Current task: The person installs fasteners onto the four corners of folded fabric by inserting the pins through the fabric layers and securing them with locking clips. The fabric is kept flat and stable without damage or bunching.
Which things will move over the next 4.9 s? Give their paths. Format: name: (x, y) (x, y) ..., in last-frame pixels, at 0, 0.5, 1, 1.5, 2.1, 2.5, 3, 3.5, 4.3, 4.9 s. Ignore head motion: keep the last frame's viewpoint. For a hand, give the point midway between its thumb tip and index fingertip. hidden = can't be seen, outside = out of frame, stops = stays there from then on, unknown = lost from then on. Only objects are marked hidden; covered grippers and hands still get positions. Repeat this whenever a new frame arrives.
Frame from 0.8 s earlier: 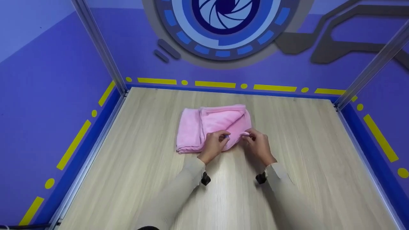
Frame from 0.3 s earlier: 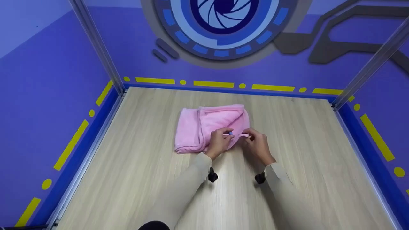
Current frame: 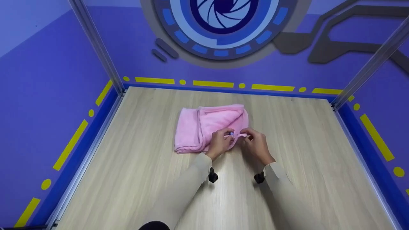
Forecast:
small blue fastener: (232, 134) (232, 134) (232, 135) (233, 135) (233, 134) (234, 135) (236, 136) (240, 143) stops
left hand: (235, 135) (235, 135) (236, 137) (236, 136) (236, 136) (237, 137) (239, 139) (230, 134) (218, 131) (203, 116)
right hand: (244, 137) (243, 137) (243, 138) (242, 138) (241, 138) (242, 137) (243, 140) (247, 146) (252, 149) (264, 139)

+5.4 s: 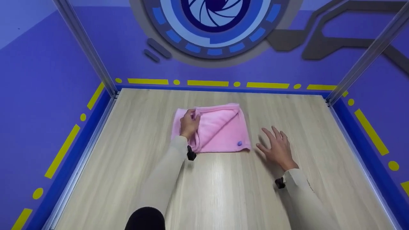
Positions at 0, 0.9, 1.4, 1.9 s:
small blue fastener: hidden hidden (231, 120) (241, 140)
left hand: (200, 115) (206, 113) (236, 132) (246, 147)

